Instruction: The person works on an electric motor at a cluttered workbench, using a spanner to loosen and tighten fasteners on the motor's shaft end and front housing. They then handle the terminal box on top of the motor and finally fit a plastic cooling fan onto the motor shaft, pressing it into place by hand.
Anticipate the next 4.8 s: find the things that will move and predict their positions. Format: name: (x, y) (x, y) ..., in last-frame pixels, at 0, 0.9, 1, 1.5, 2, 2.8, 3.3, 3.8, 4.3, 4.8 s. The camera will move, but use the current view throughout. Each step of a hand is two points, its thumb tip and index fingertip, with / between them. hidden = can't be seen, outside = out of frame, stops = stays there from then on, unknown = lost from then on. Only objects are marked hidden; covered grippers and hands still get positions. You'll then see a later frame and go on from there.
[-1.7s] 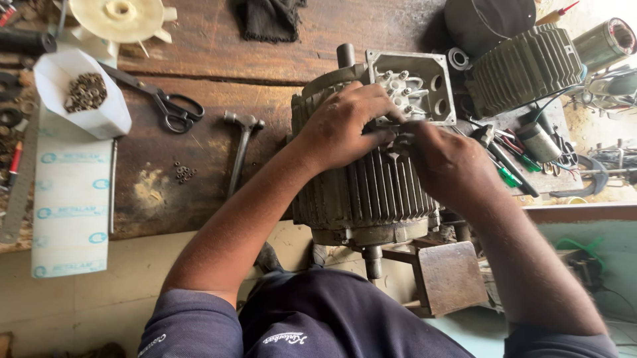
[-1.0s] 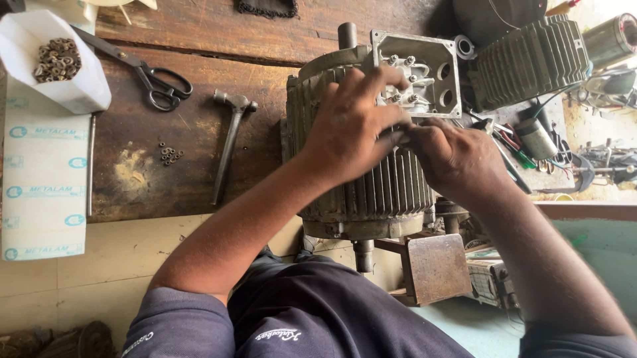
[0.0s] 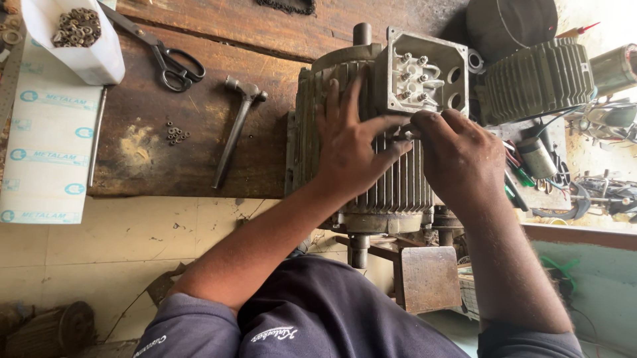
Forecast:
metal lifting eye bolt: (404, 133) (409, 130) (405, 130) (408, 125) stops
left hand: (412, 146)/(401, 124) (416, 147)/(399, 123) (420, 139)/(398, 125) (409, 140)/(396, 121) (412, 136)/(406, 114) (409, 136)/(396, 120) (411, 132)/(393, 119) (393, 139)/(391, 120) (401, 132)/(401, 117) (420, 136)/(399, 116)
right hand: (424, 130)/(416, 121) (419, 138)/(417, 128) (414, 140)/(411, 133) (428, 129)/(429, 116) (427, 136)/(426, 123) (422, 129)/(431, 114) (418, 124)/(428, 120) (426, 130)/(436, 124) (427, 132)/(413, 123) (417, 133)/(422, 117)

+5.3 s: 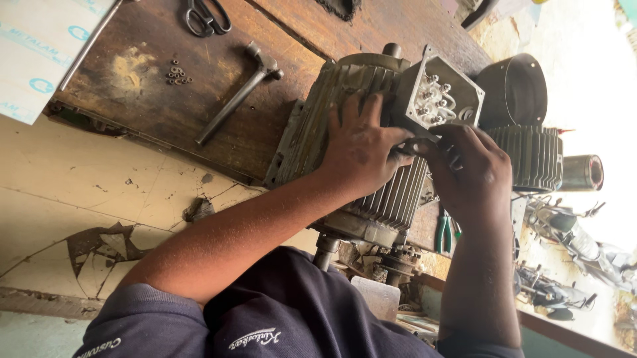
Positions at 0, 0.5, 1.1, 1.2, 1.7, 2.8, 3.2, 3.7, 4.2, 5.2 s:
metal lifting eye bolt: (411, 148) (412, 148) (407, 148) (405, 149) (402, 147) (397, 142) (378, 140) (372, 141) (368, 139) (355, 125)
left hand: (410, 162)/(404, 141) (400, 159)/(404, 139) (403, 168)/(399, 135) (401, 169)/(398, 133) (399, 169)/(397, 132) (387, 160)/(374, 117) (370, 160)/(357, 121) (364, 156)/(350, 117) (362, 157)/(355, 115) (358, 145)/(350, 107)
right hand: (421, 139)/(432, 139) (423, 148)/(430, 141) (419, 146)/(431, 141) (418, 140)/(434, 145) (412, 134)/(430, 143) (416, 149)/(430, 142) (399, 149)/(409, 135) (390, 147)/(392, 128) (381, 144)/(383, 127) (359, 116)/(369, 107)

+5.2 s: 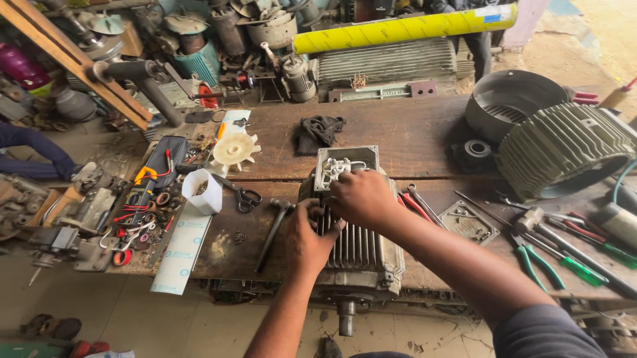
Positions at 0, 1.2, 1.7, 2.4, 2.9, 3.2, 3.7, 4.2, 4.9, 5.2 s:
left hand: (342, 223)/(317, 203) (328, 227)/(318, 206) (326, 229)/(319, 211) (327, 229)/(319, 210) (327, 227)/(318, 208) (327, 227)/(316, 208) (328, 226)/(321, 209) (329, 229)/(322, 211) (335, 214)/(335, 202) (347, 209)/(349, 204)
right hand: (335, 204)/(342, 194) (342, 214)/(324, 200) (335, 217)/(329, 203) (347, 213)/(330, 209) (338, 216)/(331, 196) (336, 215)/(332, 199) (340, 217)/(327, 198) (344, 220)/(333, 199) (343, 212)/(348, 194) (349, 215)/(354, 198)

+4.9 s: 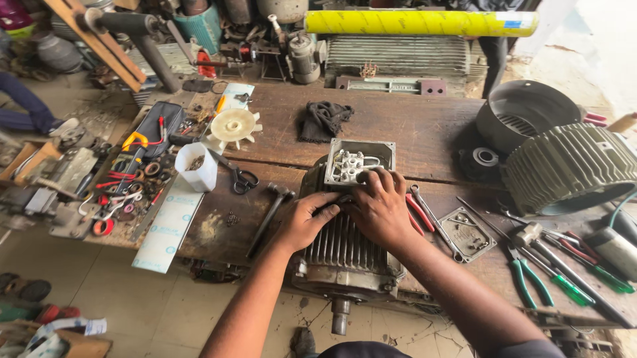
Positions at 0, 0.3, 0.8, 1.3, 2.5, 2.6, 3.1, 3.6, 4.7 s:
steel ball-peen hammer: (268, 216) (268, 216) (268, 216) (268, 216) (260, 224) (264, 230) (401, 255) (390, 237) (388, 239)
left hand: (338, 208)/(339, 195) (350, 204)/(353, 199) (347, 208)/(351, 198) (349, 208)/(348, 197) (270, 223)/(266, 227) (272, 237)/(272, 235) (309, 233)/(308, 223) (313, 234)/(312, 226) (315, 237)/(314, 229)
right hand: (346, 207)/(353, 189) (352, 210)/(360, 194) (365, 221)/(379, 213) (364, 216)/(374, 196) (324, 262)/(336, 237) (306, 287)/(317, 235) (388, 273)/(392, 254) (375, 253)/(388, 241) (376, 261)/(387, 249)

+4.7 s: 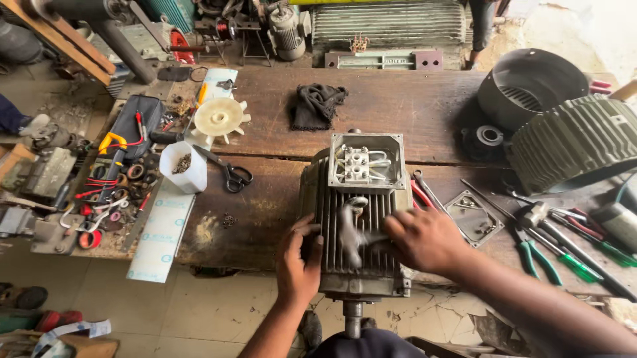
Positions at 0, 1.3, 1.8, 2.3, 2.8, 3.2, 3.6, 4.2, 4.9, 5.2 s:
grey-green finned electric motor: (357, 222) (357, 222) (357, 222) (357, 222) (357, 222) (357, 222) (352, 224) (338, 214) (332, 225) (355, 215)
steel ball-peen hammer: (396, 235) (400, 258) (365, 267) (253, 228) (263, 211) (257, 211) stops
left hand: (320, 238)/(317, 229) (319, 235)/(317, 225) (296, 265)/(303, 245) (270, 208)/(266, 203) (273, 200)/(265, 187) (311, 299)/(288, 252) (301, 267)/(298, 241) (257, 195)/(268, 177) (258, 259)/(257, 256) (277, 251)/(279, 244)
right hand: (384, 256)/(394, 243) (379, 276)/(391, 250) (360, 268)/(367, 242) (282, 323)/(268, 278) (425, 313)/(428, 293) (435, 165)/(434, 161) (385, 153)/(375, 151) (399, 198)/(411, 185) (369, 200)/(384, 168) (394, 187)/(399, 156)

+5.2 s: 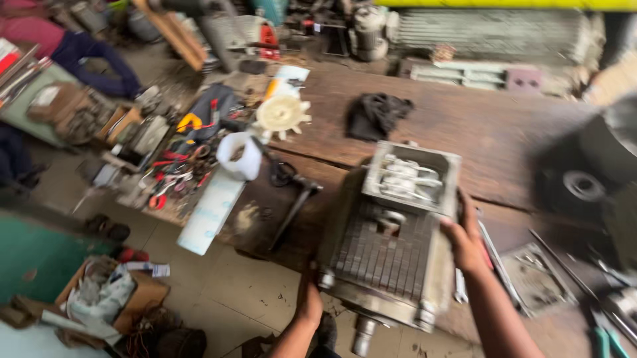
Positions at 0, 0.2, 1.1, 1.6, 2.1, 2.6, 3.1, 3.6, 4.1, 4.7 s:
cream plastic cooling fan: (282, 113) (282, 113) (284, 123) (242, 334) outside outside outside outside stops
left hand: (306, 254)/(311, 246) (317, 188)/(299, 174) (254, 142)/(251, 132) (176, 355)/(185, 335) (170, 338)/(187, 313) outside outside outside/(298, 355) (286, 351)/(304, 351) (287, 351)/(305, 353)
right hand: (443, 220)/(457, 186) (468, 221)/(480, 197) outside/(599, 353) outside/(346, 314) outside outside (389, 355)/(378, 340) (351, 342)/(362, 332) outside outside

